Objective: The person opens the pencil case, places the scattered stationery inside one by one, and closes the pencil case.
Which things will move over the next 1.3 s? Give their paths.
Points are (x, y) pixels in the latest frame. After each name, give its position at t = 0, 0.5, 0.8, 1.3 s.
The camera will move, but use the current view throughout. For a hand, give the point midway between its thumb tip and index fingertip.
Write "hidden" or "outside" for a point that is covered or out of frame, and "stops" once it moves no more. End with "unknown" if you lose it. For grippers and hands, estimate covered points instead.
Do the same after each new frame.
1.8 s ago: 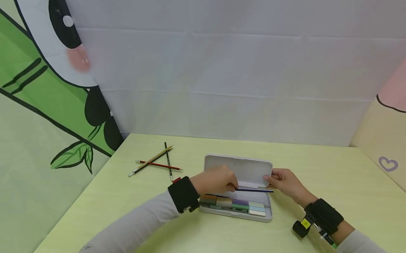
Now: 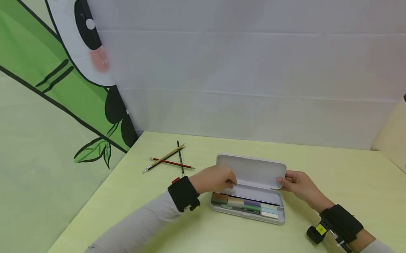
left hand: (227, 186) (181, 147) (167, 152) (165, 157)
right hand: (269, 178) (270, 174) (272, 169) (270, 174)

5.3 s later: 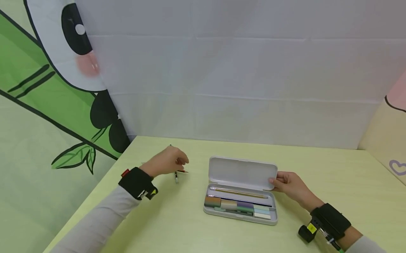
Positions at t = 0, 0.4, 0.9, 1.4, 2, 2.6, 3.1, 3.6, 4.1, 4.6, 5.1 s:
red pencil: (163, 169) (163, 169) (161, 171) (166, 175) (180, 179) (189, 164) (224, 196) (228, 219) stops
dark green pencil: (172, 166) (172, 166) (172, 166) (179, 169) (196, 165) (201, 167) stops
left hand: (181, 166) (156, 165) (153, 169) (156, 175) (174, 179) (178, 167) (210, 192) (216, 212) (214, 213) (194, 194) (156, 169)
right hand: (261, 179) (261, 180) (258, 187) (255, 198) (255, 199) (255, 198) (256, 197) (253, 203) stops

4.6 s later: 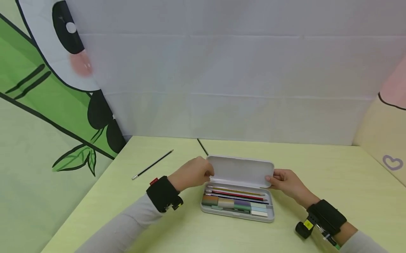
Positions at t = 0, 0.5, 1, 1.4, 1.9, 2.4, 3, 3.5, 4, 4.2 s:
black pencil with white eraser: (153, 164) (154, 163) (155, 162) (157, 160) (189, 150) (232, 172) (237, 190) stops
left hand: (205, 176) (163, 161) (145, 161) (147, 161) (178, 155) (216, 174) (225, 187) (226, 186) (193, 137) (196, 136)

